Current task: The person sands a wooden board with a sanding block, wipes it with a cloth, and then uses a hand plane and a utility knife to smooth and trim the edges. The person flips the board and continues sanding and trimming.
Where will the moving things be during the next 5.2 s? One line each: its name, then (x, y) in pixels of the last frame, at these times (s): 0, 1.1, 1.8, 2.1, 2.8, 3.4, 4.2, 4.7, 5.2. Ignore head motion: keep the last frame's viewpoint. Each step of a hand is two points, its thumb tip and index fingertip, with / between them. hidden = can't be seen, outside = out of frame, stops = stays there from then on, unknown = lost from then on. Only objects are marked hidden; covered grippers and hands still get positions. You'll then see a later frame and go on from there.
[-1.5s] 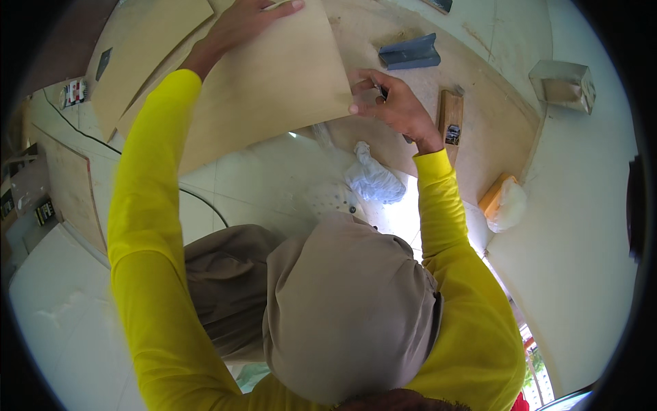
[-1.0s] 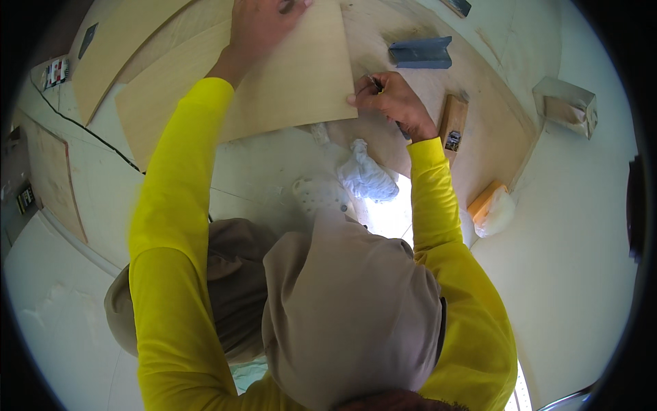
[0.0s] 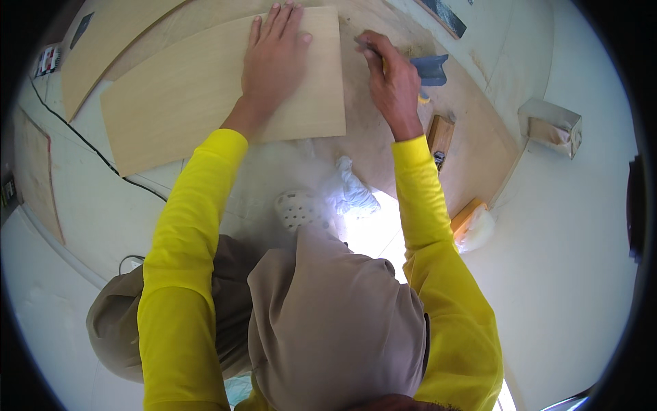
yellow utility knife: (422, 96) hidden (409, 58) (408, 51) (413, 63) (405, 140) (417, 84) (423, 182) (433, 142)
small gray sandpaper piece: (364, 44) (372, 61) (343, 21) (336, 20) (346, 35) (347, 133) (353, 46) (385, 73) (418, 105)
dark curled sandpaper sheet: (429, 70) (427, 75) (426, 46) stops
left hand: (308, 35)/(301, 6) (298, 31)/(299, 7) (300, 32)/(301, 7) (299, 33)/(300, 8) (298, 33)/(295, 6) (297, 34)/(295, 7) (296, 32)/(293, 6) (327, 52)/(331, 24) (326, 38)/(341, 26)
right hand: (367, 53)/(364, 35) (371, 76)/(366, 61) (349, 33)/(337, 18) (349, 39)/(334, 22) (355, 51)/(340, 35) (362, 136)/(345, 123) (362, 69)/(349, 54) (375, 173)/(363, 162) (414, 114)/(422, 103)

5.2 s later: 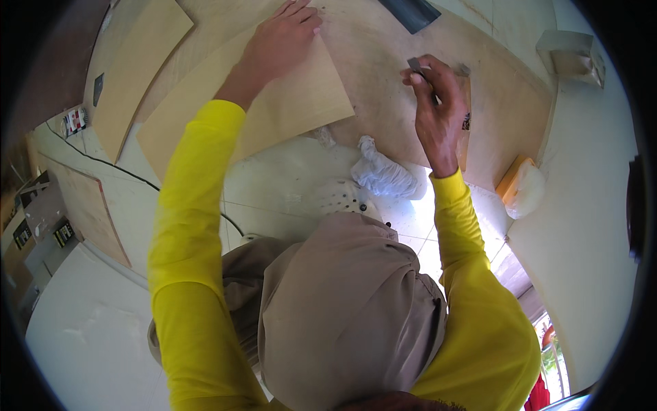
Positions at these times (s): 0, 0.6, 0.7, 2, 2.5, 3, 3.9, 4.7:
light wooden board: (251, 103) (243, 109) (243, 109) (232, 109) (207, 95) hidden hidden hidden
yellow utility knife: (435, 98) (398, 34) (397, 33) (412, 62) stops
small gray sandpaper piece: (416, 67) (387, 23) (387, 23) hidden hidden hidden hidden (344, 7)
left hand: (312, 33)/(321, 17) (259, 201)/(256, 194) (238, 197)/(231, 195) (211, 167)/(228, 165) (165, 184)/(169, 161) (105, 82)/(95, 34) unknown
right hand: (416, 76)/(419, 63) (391, 40)/(396, 25) (389, 35)/(393, 20) (364, 59)/(362, 63) (387, 60)/(383, 48) unknown

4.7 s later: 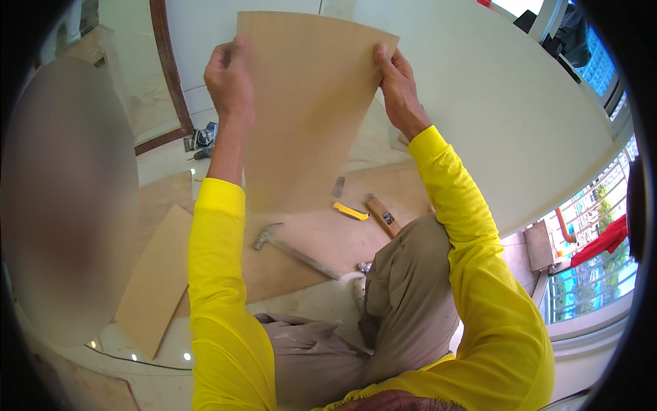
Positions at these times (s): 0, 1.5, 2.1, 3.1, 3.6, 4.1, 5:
light wooden board: (303, 108) (261, 133) (267, 133) (267, 133) (282, 134) (342, 105) (373, 103)
left hand: (240, 37)/(249, 49) (192, 83)/(205, 100) (197, 76)/(208, 94) (214, 68)/(208, 79) (258, 88)/(233, 89) (349, 99)/(319, 91) (382, 106)/(360, 93)
right hand: (380, 44)/(365, 44) (316, 60)/(314, 47) (337, 48)/(323, 49) (321, 53)/(325, 50) (346, 54)/(337, 48) (383, 63)/(368, 55) (408, 71)/(383, 64)

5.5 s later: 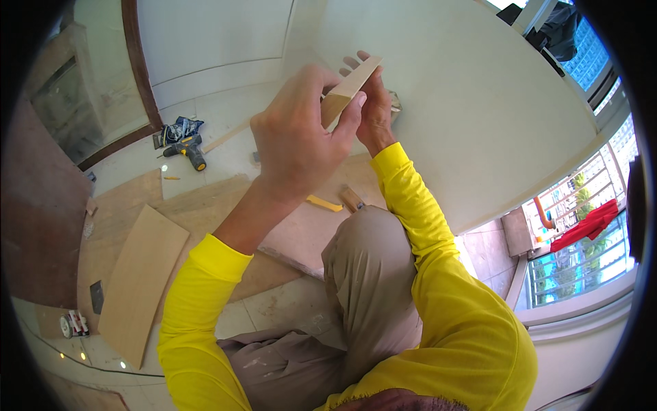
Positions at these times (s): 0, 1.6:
light wooden board: (347, 90) (289, 137)
right hand: (382, 66)/(359, 54) (337, 44)/(345, 30)

